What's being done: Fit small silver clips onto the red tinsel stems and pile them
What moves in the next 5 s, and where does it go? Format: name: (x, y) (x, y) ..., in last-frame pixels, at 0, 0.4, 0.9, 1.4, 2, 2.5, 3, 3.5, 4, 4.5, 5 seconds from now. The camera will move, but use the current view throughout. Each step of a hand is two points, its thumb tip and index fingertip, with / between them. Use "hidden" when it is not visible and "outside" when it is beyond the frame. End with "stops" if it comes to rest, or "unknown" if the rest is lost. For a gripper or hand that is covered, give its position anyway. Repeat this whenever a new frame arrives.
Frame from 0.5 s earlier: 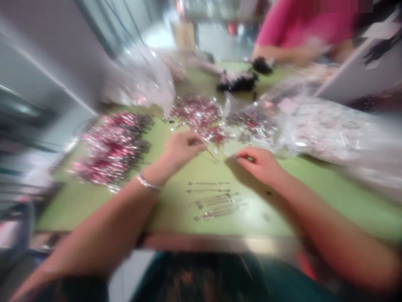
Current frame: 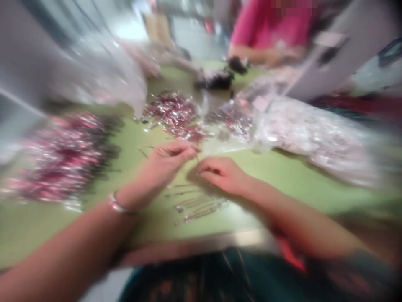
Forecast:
red tinsel stem: (196, 156) (199, 157) (201, 169) (189, 179) (187, 186) (187, 186) (187, 186) (187, 186) hidden hidden hidden
red tinsel stem: hidden hidden hidden (177, 152) (183, 157) (189, 158) (186, 155) (195, 151) (197, 160) (195, 174) (185, 186)
small silver clip: (199, 169) (210, 155) (208, 167) (206, 179) (203, 185) hidden hidden hidden hidden hidden hidden
small silver clip: hidden hidden hidden hidden hidden hidden (224, 147) (209, 150) (205, 159) (203, 173) (202, 184)
left hand: (197, 151)/(198, 151) (200, 157)/(200, 164) (202, 169)/(201, 171) (175, 137)/(174, 146) (175, 155)/(175, 158) (191, 158)/(190, 161) (186, 157)/(185, 156) (196, 154)/(198, 156) (197, 161)/(199, 164) (196, 171)/(195, 173) (196, 152)/(197, 163)
right hand: (202, 174)/(197, 177) (213, 158)/(208, 157) (209, 169)/(212, 176) (207, 171)/(210, 179) (225, 145)/(223, 145) (223, 147)/(220, 148) (227, 148)/(227, 149) (215, 154)/(210, 154) (209, 162)/(209, 167) (228, 137)/(225, 139) (229, 141)/(226, 145)

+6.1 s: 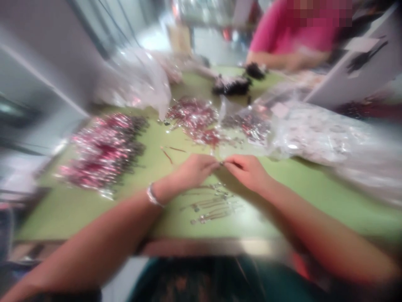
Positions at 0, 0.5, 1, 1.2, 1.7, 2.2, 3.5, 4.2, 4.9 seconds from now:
red tinsel stem: (216, 164) (208, 175) (202, 177) (202, 177) (202, 177) hidden hidden hidden hidden
red tinsel stem: hidden hidden (184, 158) (196, 160) (198, 150) (214, 159) (218, 154) (217, 157) (217, 163)
small silver clip: (222, 164) (216, 174) (217, 177) (217, 177) (217, 177) hidden hidden hidden hidden
small silver clip: hidden hidden hidden (245, 145) (249, 143) (222, 159) (227, 157) (224, 157) (224, 163)
left hand: (218, 164)/(214, 175) (207, 168)/(211, 166) (182, 160)/(180, 161) (199, 159)/(192, 163) (199, 147)/(201, 145) (218, 162)/(217, 167) (216, 154)/(215, 153) (218, 160)/(222, 165) (217, 164)/(219, 166)
right hand: (225, 165)/(222, 170) (221, 176)/(219, 182) (249, 145)/(255, 155) (246, 144)/(245, 148) (249, 144)/(248, 146) (227, 161)/(223, 164) (228, 158)/(227, 159) (230, 159)/(225, 161) (229, 164)/(226, 168)

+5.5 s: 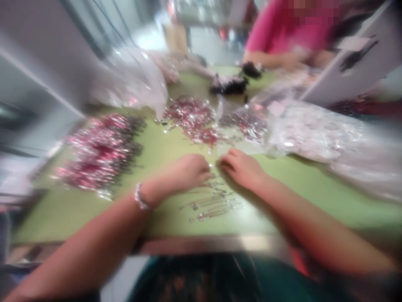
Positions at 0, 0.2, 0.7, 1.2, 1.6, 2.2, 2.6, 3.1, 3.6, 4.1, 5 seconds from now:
red tinsel stem: hidden hidden hidden (201, 143) (209, 147) (211, 150) (212, 159) hidden hidden hidden hidden
red tinsel stem: hidden hidden hidden hidden hidden hidden hidden hidden (209, 139) (205, 136) (219, 151)
small silver clip: hidden hidden hidden hidden (234, 142) (216, 148) (217, 157) hidden hidden hidden hidden
small silver clip: hidden hidden hidden hidden hidden hidden hidden hidden hidden (227, 137) (225, 146)
right hand: (223, 163)/(221, 164) (224, 163)/(222, 166) (222, 159)/(222, 164) (235, 139)/(234, 141) (236, 143)/(235, 145) (218, 152)/(216, 153) (220, 161)/(222, 167) (219, 158)/(225, 168) (234, 143)/(234, 146) (229, 140)/(227, 144) (226, 146)/(229, 154)

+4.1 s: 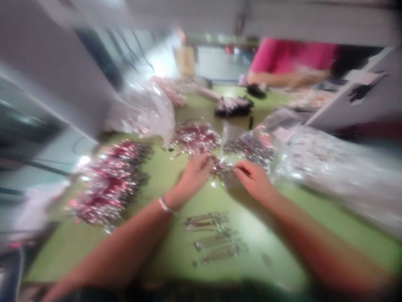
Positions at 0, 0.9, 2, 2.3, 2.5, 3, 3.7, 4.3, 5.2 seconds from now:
red tinsel stem: (211, 164) (225, 179) (206, 215) hidden hidden hidden hidden hidden hidden
red tinsel stem: hidden hidden hidden (213, 162) (214, 162) (224, 169) (223, 177) (208, 213) hidden
small silver clip: (233, 167) (231, 178) hidden hidden hidden hidden hidden hidden hidden
small silver clip: hidden hidden hidden hidden (239, 165) (234, 167) (230, 176) hidden hidden
left hand: (212, 162)/(217, 160) (220, 182)/(220, 187) (209, 165)/(209, 168) (214, 165)/(214, 168) (212, 160)/(213, 164) (221, 173)/(227, 171) (221, 179)/(225, 182) (213, 168)/(214, 172) (200, 146)/(200, 146)
right hand: (235, 171)/(233, 174) (232, 178)/(235, 186) (237, 171)/(238, 173) (240, 168)/(240, 172) (240, 167)/(239, 170) (237, 168)/(233, 171) (233, 180)/(231, 186) (235, 170)/(238, 179) (242, 163)/(239, 164)

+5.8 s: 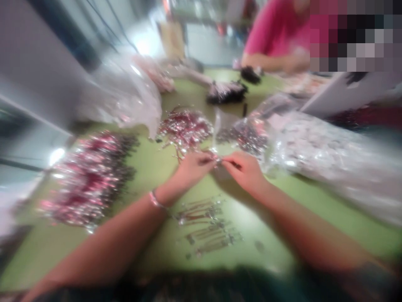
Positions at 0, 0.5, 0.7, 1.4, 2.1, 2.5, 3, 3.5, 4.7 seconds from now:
red tinsel stem: (214, 160) (214, 172) (211, 171) (202, 203) hidden hidden hidden hidden hidden
red tinsel stem: hidden hidden hidden (212, 158) (215, 163) (217, 171) (209, 176) (191, 186) (200, 201)
small silver clip: (220, 161) (219, 171) (216, 169) hidden hidden hidden hidden hidden hidden
small silver clip: hidden hidden hidden (240, 151) (221, 163) (223, 170) (216, 174) hidden hidden
left hand: (217, 162)/(219, 165) (211, 170)/(217, 174) (211, 168)/(215, 173) (214, 159)/(215, 164) (216, 165)/(218, 168) (214, 172)/(220, 171) (204, 177)/(202, 183) (191, 180)/(193, 184) (211, 171)/(210, 176)
right hand: (224, 162)/(220, 165) (221, 174)/(223, 181) (218, 176)/(221, 185) (240, 155)/(239, 157) (224, 165)/(220, 169) (223, 171)/(227, 180) (221, 174)/(220, 179) (230, 167)/(233, 175) (232, 160)/(230, 161)

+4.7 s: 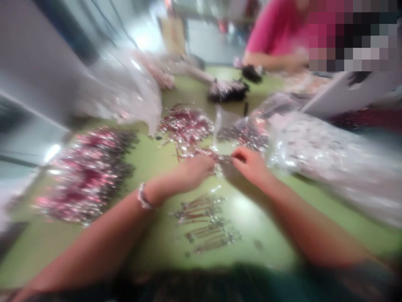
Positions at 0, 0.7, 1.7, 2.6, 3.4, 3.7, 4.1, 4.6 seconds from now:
red tinsel stem: (215, 163) (216, 162) (216, 164) (215, 172) (201, 199) hidden hidden hidden
small silver clip: (230, 157) (222, 162) (221, 163) (220, 171) hidden hidden hidden hidden
left hand: (211, 170)/(210, 175) (216, 164)/(216, 171) (215, 164)/(211, 175) (215, 172)/(217, 176) (207, 158)/(208, 160) (212, 165)/(210, 167) (212, 165)/(209, 167) (210, 165)/(207, 170)
right hand: (233, 159)/(231, 160) (226, 165)/(222, 166) (225, 166)/(222, 173) (223, 176)/(229, 185) (242, 153)/(241, 154) (237, 156)/(234, 157) (234, 157)/(233, 160) (230, 161)/(226, 161)

